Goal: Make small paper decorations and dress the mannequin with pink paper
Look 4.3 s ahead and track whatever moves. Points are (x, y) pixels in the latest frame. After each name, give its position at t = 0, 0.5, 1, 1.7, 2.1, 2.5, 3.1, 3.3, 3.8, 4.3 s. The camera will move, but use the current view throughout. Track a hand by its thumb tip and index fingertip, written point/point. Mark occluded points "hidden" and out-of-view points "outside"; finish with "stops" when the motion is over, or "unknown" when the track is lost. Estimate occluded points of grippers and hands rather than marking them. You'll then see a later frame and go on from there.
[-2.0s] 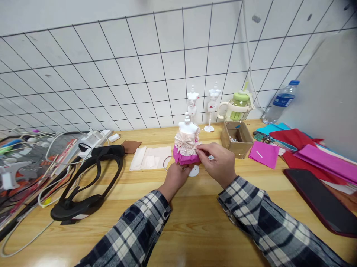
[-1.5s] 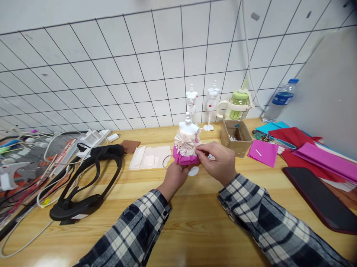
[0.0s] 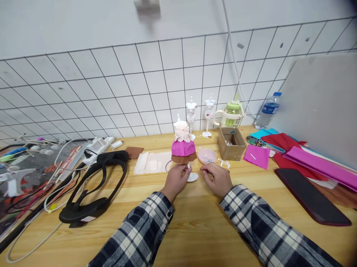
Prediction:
small mannequin in ruffled pink dress: (183, 145) (182, 145) (181, 145) (169, 122) (174, 122) (177, 120) stops
left hand: (190, 169)/(190, 174) (189, 170)/(188, 171) (187, 168)/(187, 169) (174, 139)/(173, 141) (178, 136)/(176, 138) (178, 139)/(173, 138) (175, 171)/(173, 172) (172, 171)/(174, 170) (172, 172)/(169, 163) (158, 172)/(157, 166)
right hand: (205, 172)/(201, 171) (205, 172)/(201, 172) (202, 175)/(198, 174) (193, 187)/(189, 188) (193, 184)/(189, 185) (193, 182)/(189, 182) (195, 182)/(190, 183) (200, 180)/(198, 180) (216, 170)/(214, 169) unknown

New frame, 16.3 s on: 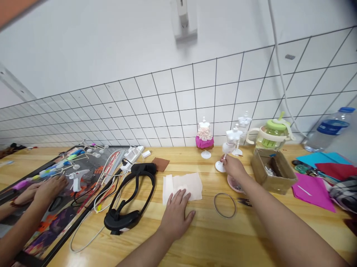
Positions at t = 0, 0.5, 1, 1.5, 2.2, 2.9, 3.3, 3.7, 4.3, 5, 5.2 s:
small bare white mannequin: (228, 148) (214, 155) stops
pale pink paper: (183, 187) (183, 187) (183, 187) (183, 187) (189, 177) (200, 211) (203, 220) (213, 214) (228, 233) (232, 221) (234, 218)
thin metal ring: (225, 205) (225, 205) (225, 205) (225, 205) (225, 205) (225, 205) (190, 179) (174, 185) stops
black thread snips: (245, 202) (245, 202) (245, 202) (245, 202) (260, 205) (269, 213) stops
left hand: (192, 211)/(191, 194) (191, 212)/(193, 194) (223, 211)/(223, 212) (226, 208)/(229, 209) (191, 184)/(191, 182) (220, 232)/(222, 202) (190, 193)/(195, 189) (175, 193)/(176, 190) (212, 256)/(224, 244) (226, 225)/(227, 214) (227, 227)/(230, 226)
right hand: (221, 161)/(220, 163) (212, 170)/(211, 170) (247, 195)/(242, 187) (246, 187)/(238, 179) (268, 212)/(262, 209) (246, 223)/(233, 222) (229, 231)/(214, 218) (219, 234)/(208, 222) unknown

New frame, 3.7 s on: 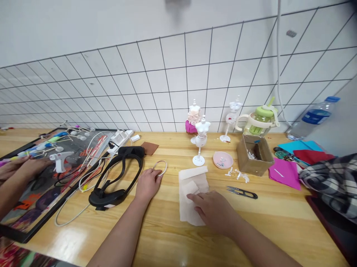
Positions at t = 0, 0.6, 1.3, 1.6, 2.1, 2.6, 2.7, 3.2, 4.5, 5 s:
pale pink paper: (194, 194) (205, 209) (210, 199) (212, 197) (210, 201) (317, 161) (319, 140) (312, 161) stops
magenta paper sheet: (284, 174) (284, 174) (284, 174) (284, 174) (284, 174) (284, 174) (284, 174) (278, 168) (198, 195) (193, 200)
small white strip: (278, 173) (278, 173) (278, 173) (278, 173) (278, 173) (278, 173) (278, 173) (277, 171) (238, 174) (247, 176)
left hand: (160, 175)/(162, 173) (189, 228)/(200, 218) (204, 203)/(206, 194) (205, 204)/(208, 204) (202, 198)/(206, 194) (201, 193)/(203, 194) (201, 193)/(204, 193) (200, 193)/(203, 193) (196, 185)/(192, 183) (195, 182)/(191, 186)

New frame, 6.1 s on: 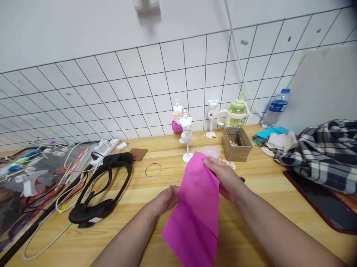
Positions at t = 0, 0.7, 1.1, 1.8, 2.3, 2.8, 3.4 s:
black thread snips: (242, 179) (228, 180) (219, 186) (209, 191) stops
magenta paper sheet: (196, 210) (188, 196) (189, 196) stops
left hand: (175, 192)/(195, 199) (186, 195)/(189, 180) (187, 195)/(188, 180) (186, 194)/(185, 184) (185, 194)/(185, 183) (186, 194)/(186, 184) (190, 195)/(188, 183)
right hand: (199, 163)/(197, 164) (231, 182)/(234, 182) (217, 182)/(222, 190) (208, 183)/(216, 196) (209, 181)/(216, 196) (207, 182)/(214, 197) (208, 182)/(214, 194)

